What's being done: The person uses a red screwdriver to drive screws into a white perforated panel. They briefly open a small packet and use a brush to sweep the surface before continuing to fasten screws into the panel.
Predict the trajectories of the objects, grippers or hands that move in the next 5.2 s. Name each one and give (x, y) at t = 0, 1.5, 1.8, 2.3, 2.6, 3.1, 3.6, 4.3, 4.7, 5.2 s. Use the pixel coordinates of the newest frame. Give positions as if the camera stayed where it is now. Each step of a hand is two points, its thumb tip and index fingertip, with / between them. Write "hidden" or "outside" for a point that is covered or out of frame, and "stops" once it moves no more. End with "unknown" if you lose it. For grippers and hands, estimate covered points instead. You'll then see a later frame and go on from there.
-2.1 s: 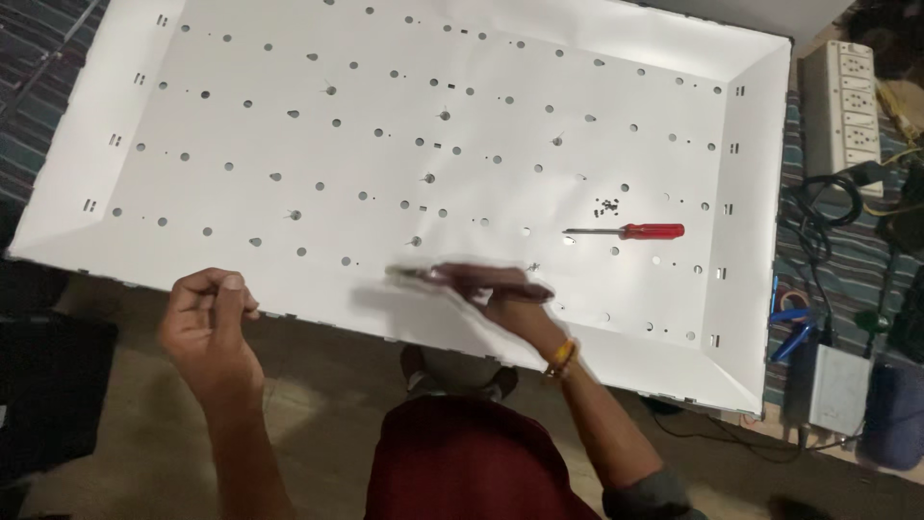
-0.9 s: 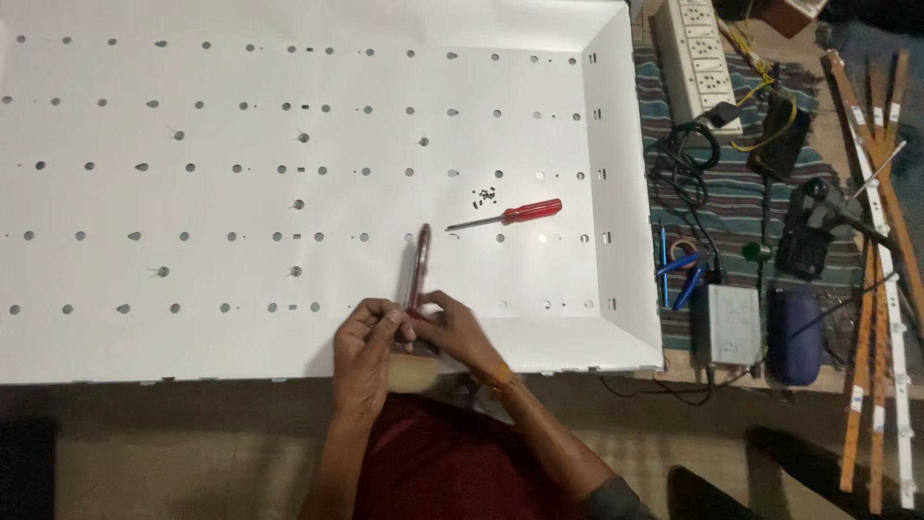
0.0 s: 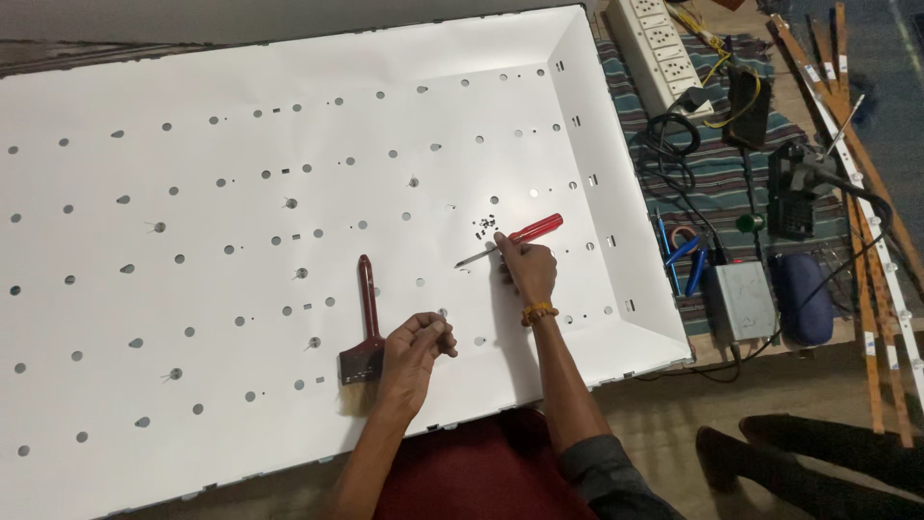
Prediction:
red-handled screwdriver: (515, 238) (622, 266) (607, 286) (585, 364) (583, 372) (594, 367) (602, 360) (565, 346) (535, 329) (522, 327)
small black screw: hidden (516, 301) (510, 314) (501, 364) (497, 366) (504, 363) (514, 360) (488, 366) (487, 331) (484, 329)
left hand: (441, 326)/(443, 323) (507, 309)/(496, 299) (501, 319)/(493, 310) (491, 365)/(487, 358) (488, 367)/(483, 359) (496, 365)/(490, 354) (506, 364)/(499, 353) (483, 368)/(483, 358) (458, 357)/(456, 352) (447, 362)/(450, 360)
right hand: (500, 237)/(507, 267) (557, 291)/(566, 281) (548, 308)/(558, 297) (533, 365)/(532, 356) (535, 370)/(532, 363) (546, 365)/(544, 356) (553, 361)/(551, 354) (521, 358)/(518, 348) (508, 329)/(505, 319) (499, 330)/(499, 320)

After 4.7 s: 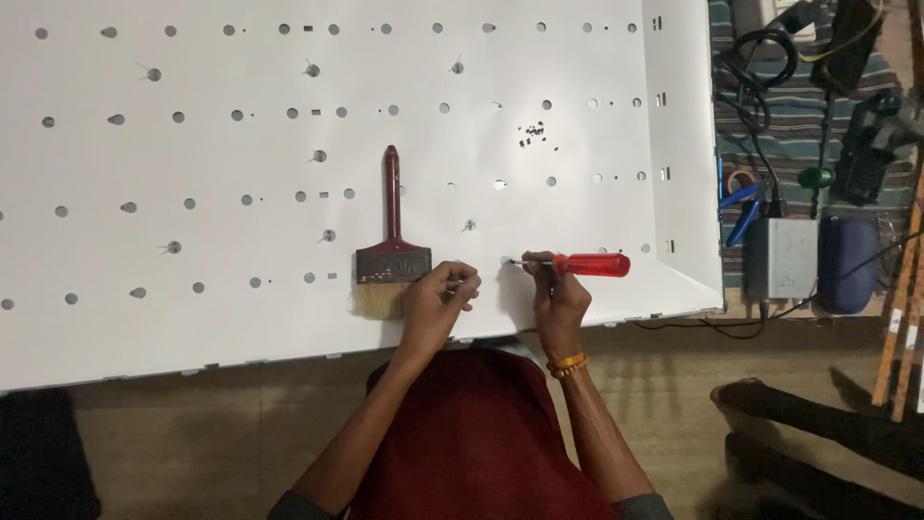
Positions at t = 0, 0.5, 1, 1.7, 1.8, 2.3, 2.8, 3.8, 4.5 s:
red-handled screwdriver: (569, 264) (556, 261) (560, 259) (548, 260) (538, 270) (533, 274) (670, 312) (661, 268) (599, 241)
left hand: (476, 283)/(474, 278) (465, 286)/(468, 285) (462, 287)/(466, 288) (466, 287)/(471, 288) (464, 285)/(468, 286) (467, 278)/(473, 279) (564, 245)/(563, 238) (516, 238)/(519, 249) (480, 240)/(492, 247)
right hand: (534, 262)/(532, 252) (524, 263)/(525, 253) (528, 260)/(529, 250) (516, 260)/(519, 250) (514, 262)/(517, 252) (515, 271)/(512, 260) (615, 283)/(622, 274) (601, 255)/(600, 248) (538, 240)/(531, 235)

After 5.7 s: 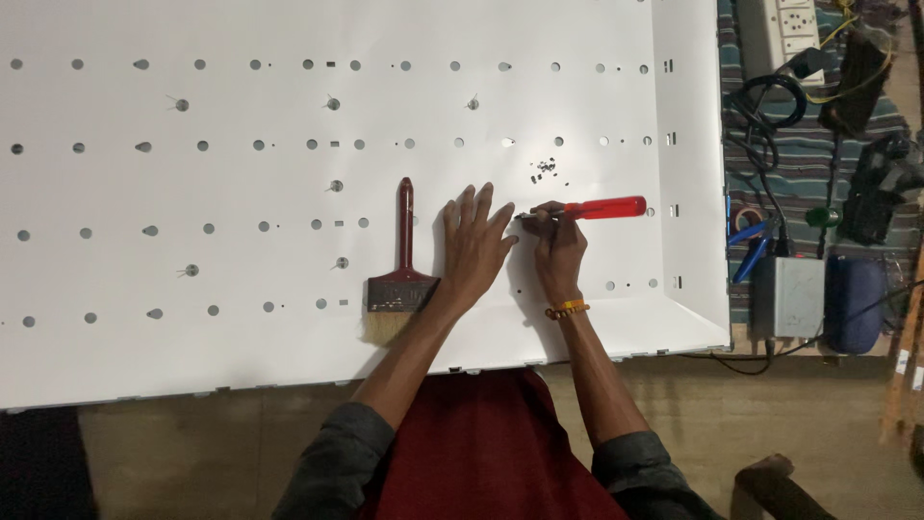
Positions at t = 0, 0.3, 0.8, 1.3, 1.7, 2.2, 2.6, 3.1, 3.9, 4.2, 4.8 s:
red-handled screwdriver: (580, 211) (562, 202) (548, 201) (550, 202) (629, 252) (654, 228) (641, 182) (623, 179) (617, 150) (579, 129) (546, 131)
small black screw: hidden hidden hidden hidden hidden hidden hidden (529, 172) (538, 158) (523, 153) (519, 154)
left hand: (513, 241)/(509, 205) (513, 241)/(508, 208) (494, 229)/(486, 209) (500, 203)/(496, 196) (526, 191)/(524, 182) (519, 173)/(514, 175) (512, 168)/(520, 170) (515, 170)/(525, 170) (497, 165)/(495, 157) (522, 176)/(515, 149) (518, 177)/(512, 148)
right hand: (543, 210)/(541, 208) (531, 211)/(533, 204) (522, 207)/(533, 202) (528, 214)/(528, 203) (583, 235)/(586, 227) (603, 219)/(603, 212) (586, 173)/(578, 170) (570, 166)/(563, 162) (569, 151)/(563, 144) (545, 142)/(538, 141) (524, 144)/(532, 137)

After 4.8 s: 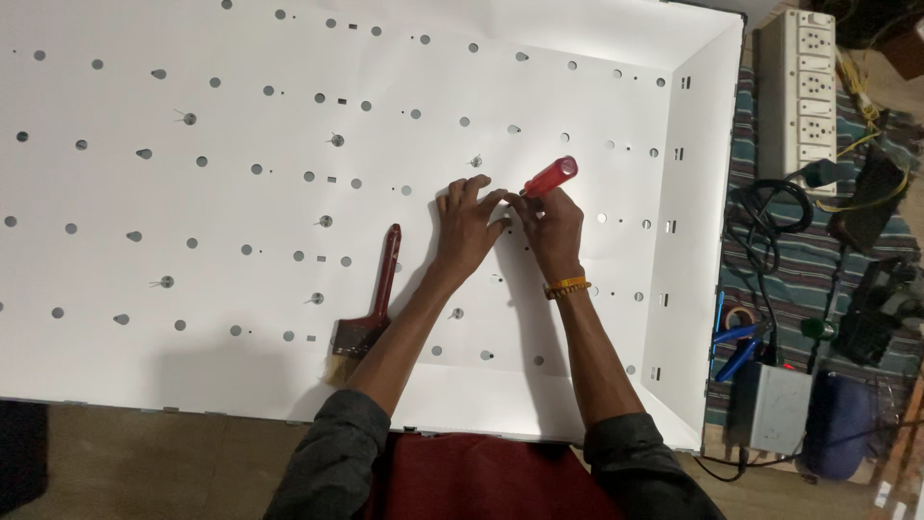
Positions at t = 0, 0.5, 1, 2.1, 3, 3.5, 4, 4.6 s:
red-handled screwdriver: (539, 185) (538, 185) (535, 175) (599, 222) (601, 218) (594, 218) (584, 103) (582, 96)
small black screw: hidden hidden hidden (511, 211) (511, 208) (508, 207) (526, 129) (525, 128)
left hand: (507, 224)/(504, 195) (494, 230)/(493, 218) (498, 236)/(505, 233) (493, 209)/(500, 208) (493, 208)/(499, 207) (497, 205)/(503, 207) (502, 223)/(503, 231) (499, 223)/(504, 237)
right hand: (514, 195)/(524, 189) (512, 193)/(518, 181) (512, 192)/(515, 182) (543, 211)/(542, 202) (547, 209)/(547, 202) (539, 210)/(537, 201) (554, 115)/(548, 114) (548, 113)/(546, 109)

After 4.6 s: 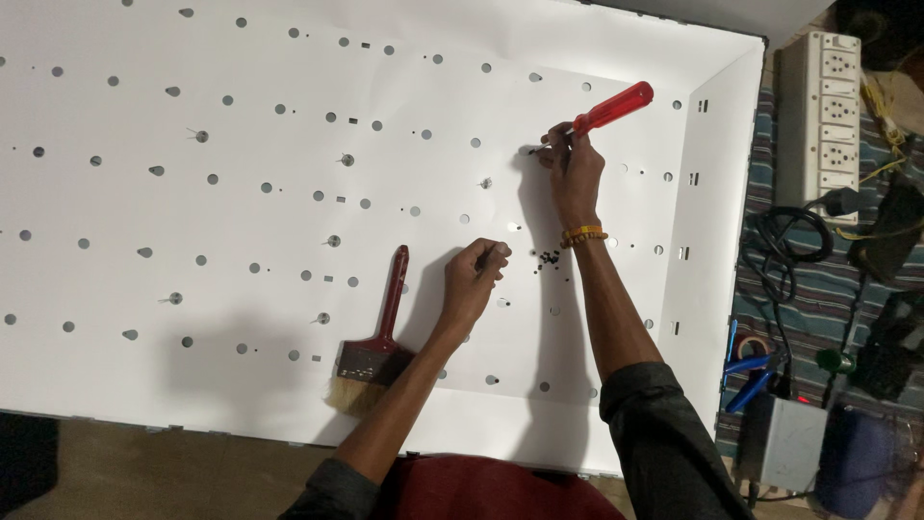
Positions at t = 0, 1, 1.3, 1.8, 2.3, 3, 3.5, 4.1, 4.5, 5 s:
red-handled screwdriver: (591, 120) (570, 116) (563, 107) (572, 112) (619, 123) (617, 249) (617, 244) (656, 83) (603, 25) (604, 23)
small black screw: hidden hidden hidden hidden hidden (517, 232) (521, 229) (567, 93) (547, 71) (548, 69)
left hand: (504, 246)/(508, 259) (509, 250)/(508, 259) (515, 254)/(510, 255) (528, 253)/(530, 238) (533, 248)/(531, 238) (507, 227)/(510, 228) (509, 226)/(513, 228) (522, 242)/(521, 242) (503, 242)/(504, 250) (504, 243)/(503, 251)
right hand: (556, 136)/(554, 132) (532, 133)/(540, 126) (532, 130)/(539, 123) (541, 124)/(545, 117) (565, 128)/(572, 126) (558, 235)/(559, 227) (556, 234)/(557, 226) (607, 79)/(598, 81) (573, 50)/(568, 47) (572, 45)/(569, 44)

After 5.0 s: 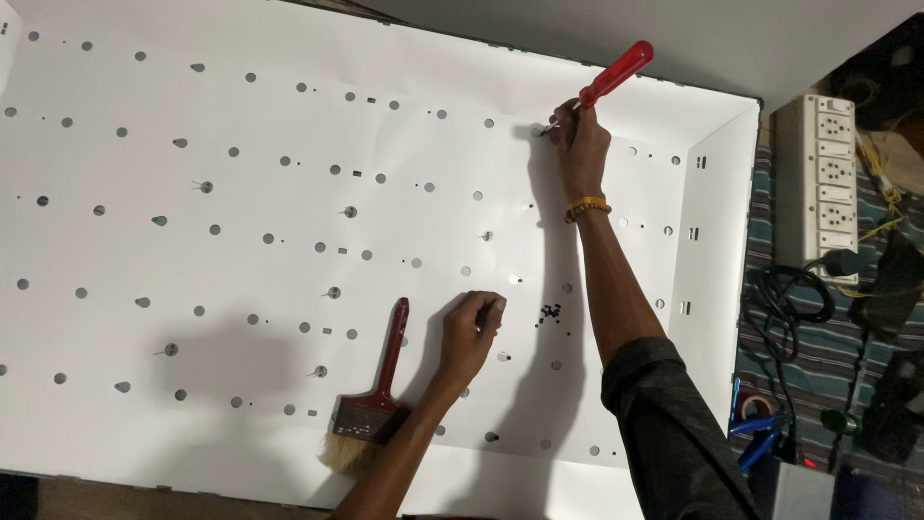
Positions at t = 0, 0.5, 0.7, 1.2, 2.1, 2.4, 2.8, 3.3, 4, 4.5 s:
wide paintbrush with maroon handle: (380, 393) (380, 393) (380, 393) (380, 393) (380, 393) (380, 393) (380, 393) (380, 393) (372, 384) (231, 306)
red-handled screwdriver: (595, 91) (583, 92) (581, 89) (582, 95) (721, 362) (762, 389) (608, 365) (544, 343) (537, 396) (435, 443)
small black screw: hidden hidden hidden hidden hidden hidden (509, 325) (451, 323) (446, 349) (387, 404)
left hand: (502, 301)/(501, 308) (503, 303)/(502, 309) (503, 304)/(502, 309) (506, 309)/(504, 308) (529, 315)/(526, 316) (524, 309)/(523, 312) (497, 328)/(501, 326) (441, 326)/(446, 322) (385, 401)/(376, 387) (236, 305)/(228, 295)
right hand: (565, 110)/(562, 108) (546, 112)/(556, 114) (549, 110)/(558, 106) (551, 114)/(560, 113) (661, 333)/(664, 328) (694, 355)/(694, 348) (550, 342)/(541, 332) (483, 336)/(477, 326) (483, 368)/(487, 358) (405, 420)/(410, 407)

